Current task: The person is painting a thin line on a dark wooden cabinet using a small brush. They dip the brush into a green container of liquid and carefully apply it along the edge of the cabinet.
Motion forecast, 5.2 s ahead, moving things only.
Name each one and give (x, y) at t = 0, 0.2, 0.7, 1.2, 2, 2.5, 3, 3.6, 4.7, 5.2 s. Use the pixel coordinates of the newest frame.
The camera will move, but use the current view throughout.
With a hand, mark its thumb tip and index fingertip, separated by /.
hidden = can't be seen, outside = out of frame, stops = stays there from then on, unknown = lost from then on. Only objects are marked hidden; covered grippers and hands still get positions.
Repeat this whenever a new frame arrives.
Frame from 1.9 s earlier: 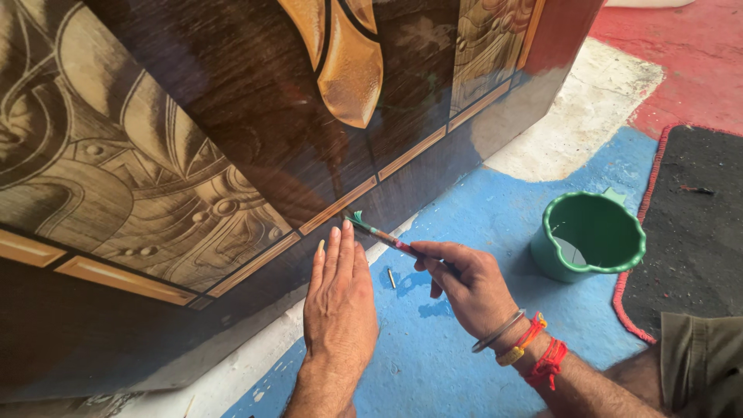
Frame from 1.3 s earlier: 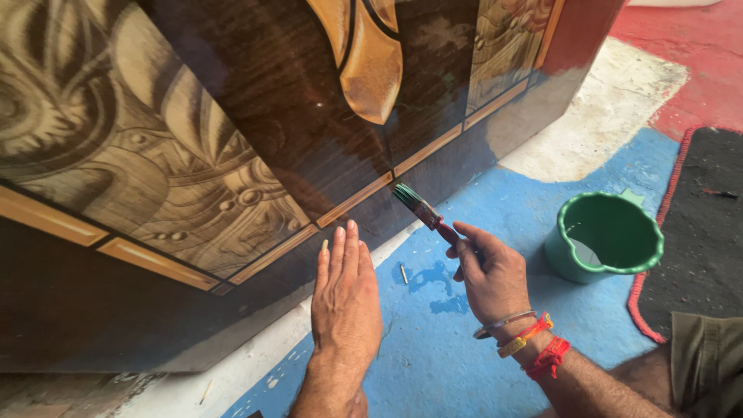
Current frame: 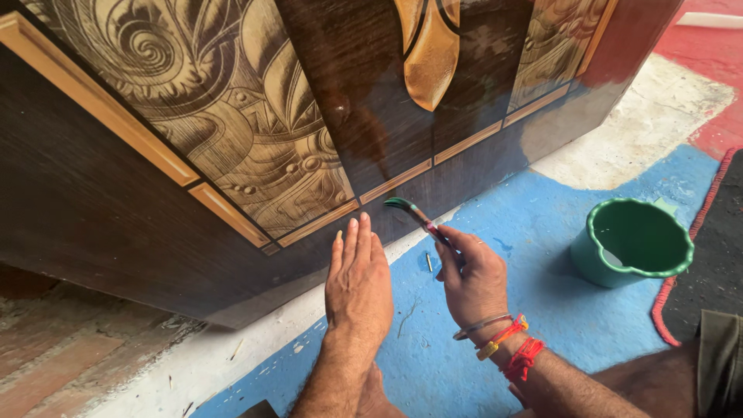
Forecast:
small red-handled paintbrush with green bristles: (432, 228) (447, 217) (437, 225) (408, 246) (449, 231) (410, 249) (423, 241) (401, 249) (409, 245) (400, 239)
left hand: (376, 267)/(369, 231) (377, 271)/(370, 235) (373, 269)/(369, 235) (375, 264)/(370, 228) (378, 268)/(371, 231) (377, 265)/(369, 229) (371, 269)/(362, 234) (358, 278)/(348, 236) stops
right hand: (439, 247)/(439, 231) (453, 240)/(455, 220) (437, 257)/(438, 229) (420, 271)/(416, 250) (451, 261)/(453, 233) (418, 273)/(415, 251) (432, 262)/(429, 243) (410, 283)/(406, 250) (420, 274)/(416, 248) (414, 272)/(410, 240)

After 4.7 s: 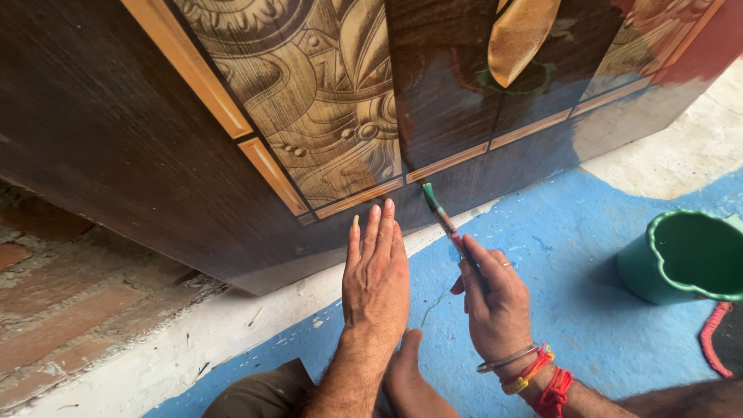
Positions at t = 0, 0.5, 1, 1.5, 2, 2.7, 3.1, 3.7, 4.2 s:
small red-handled paintbrush with green bristles: (454, 235) (449, 227) (447, 226) (444, 232) (449, 230) (472, 225) (491, 213) (507, 208) (505, 208)
right hand: (463, 267)/(462, 238) (460, 264)/(462, 229) (457, 262)/(458, 228) (455, 266)/(454, 233) (460, 264)/(460, 233) (484, 259)/(488, 230) (501, 250)/(506, 224) (515, 239)/(519, 214) (514, 239)/(516, 214)

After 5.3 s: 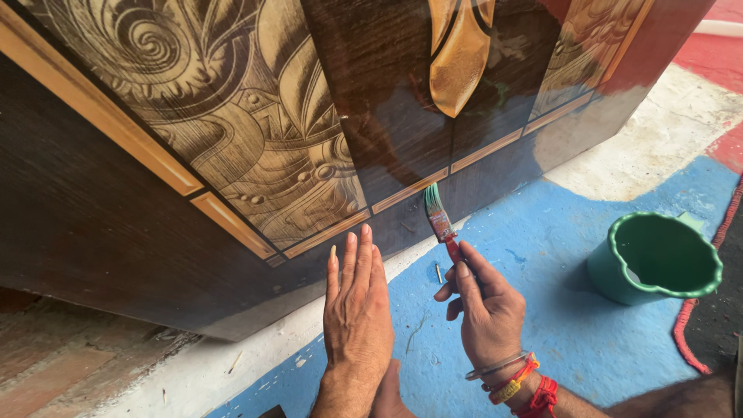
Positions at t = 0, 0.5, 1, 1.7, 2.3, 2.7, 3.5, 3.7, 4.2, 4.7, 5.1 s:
small red-handled paintbrush with green bristles: (448, 238) (430, 249) (411, 265) (427, 249) (443, 240) (468, 230) (491, 218) (489, 220) (484, 222) (484, 227) (506, 217)
left hand: (374, 288)/(370, 247) (372, 286)/(371, 245) (379, 289)/(370, 245) (376, 289)/(372, 247) (379, 291)/(380, 246) (401, 282)/(401, 238) (436, 263)/(433, 222) (438, 258)/(435, 217) (443, 248)/(439, 206) stops
right hand: (460, 270)/(459, 244) (445, 282)/(443, 257) (429, 298)/(424, 270) (446, 275)/(442, 252) (460, 265)/(458, 244) (481, 254)/(480, 234) (495, 251)/(501, 224) (493, 252)/(497, 225) (488, 253)/(493, 227) (489, 258)/(492, 229) (515, 247)/(519, 225)

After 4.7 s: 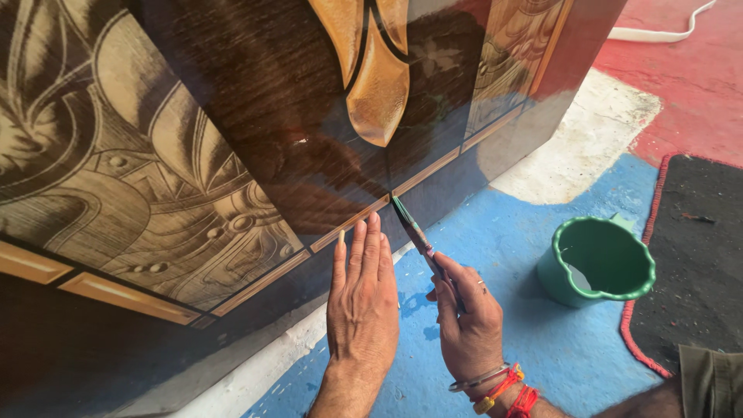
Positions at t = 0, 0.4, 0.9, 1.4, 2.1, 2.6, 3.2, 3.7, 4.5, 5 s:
small red-handled paintbrush with green bristles: (428, 253) (451, 238) (478, 213) (480, 210) (474, 212) (465, 216) (447, 230) (437, 238) (424, 252) (453, 255)
left hand: (384, 276)/(379, 234) (384, 277)/(380, 232) (381, 283)/(379, 236) (380, 286)/(382, 239) (382, 285)/(382, 238) (381, 285)/(381, 236) (380, 283)/(380, 238) (386, 278)/(379, 234) (381, 281)/(378, 239) (416, 281)/(421, 234)
right hand: (438, 285)/(437, 255) (463, 269)/(465, 245) (486, 239)/(489, 221) (487, 233)/(491, 217) (482, 237)/(485, 219) (475, 242)/(476, 222) (457, 257)/(458, 238) (450, 267)/(450, 246) (438, 280)/(436, 256) (471, 278)/(470, 257)

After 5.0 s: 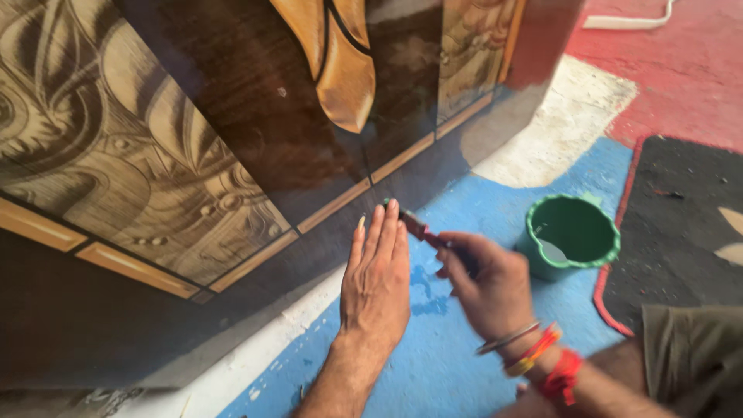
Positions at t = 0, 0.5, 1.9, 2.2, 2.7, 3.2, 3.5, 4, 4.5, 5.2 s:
small red-handled paintbrush with green bristles: (427, 236) (670, 215) (617, 221) (630, 215) (628, 216) (656, 194) (652, 194) (645, 196) (674, 194) (569, 163)
green plastic mug with scalloped rim: (569, 236) (569, 236) (591, 224) (602, 219) (614, 215) (616, 215) (616, 214) (610, 215) stops
left hand: (396, 261)/(398, 219) (560, 275)/(577, 231) (570, 242)/(570, 238) (582, 240)/(584, 232) (603, 234)/(595, 233) (597, 244)/(579, 213) (595, 248)/(580, 216) (550, 271)/(540, 238) (578, 273)/(576, 235) (465, 220)/(475, 177)
right hand: (443, 255)/(442, 238) (689, 217)/(691, 203) (624, 222)/(626, 216) (626, 219)/(628, 207) (626, 218)/(628, 209) (646, 191)/(652, 182) (640, 195)/(650, 189) (640, 196)/(648, 192) (668, 187)/(679, 179) (587, 167)/(583, 160)

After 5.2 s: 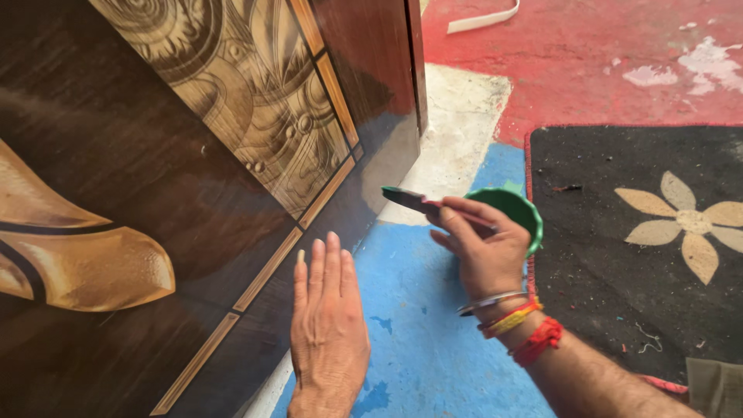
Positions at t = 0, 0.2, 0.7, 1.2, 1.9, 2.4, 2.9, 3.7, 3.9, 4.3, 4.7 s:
small red-handled paintbrush with green bristles: (432, 209) (404, 215) (402, 215) (397, 214) (385, 222) (378, 233) (363, 253) (365, 271) (378, 252) (389, 237) (382, 243)
left hand: (345, 303)/(341, 251) (333, 294)/(320, 244) (335, 291)/(317, 244) (335, 293)/(317, 243) (333, 297)/(314, 248) (334, 300)/(315, 250) (335, 307)/(313, 254) (331, 302)/(311, 259) (333, 310)/(315, 260) (335, 312)/(316, 260) (338, 314)/(317, 265)
right hand: (449, 211)/(446, 200) (421, 222)/(422, 209) (418, 238)/(420, 218) (414, 240)/(416, 219) (404, 251)/(403, 227) (397, 265)/(394, 239) (388, 288)/(383, 262) (397, 291)/(386, 272) (408, 275)/(399, 254) (413, 262)/(408, 239) (403, 272)/(398, 248)

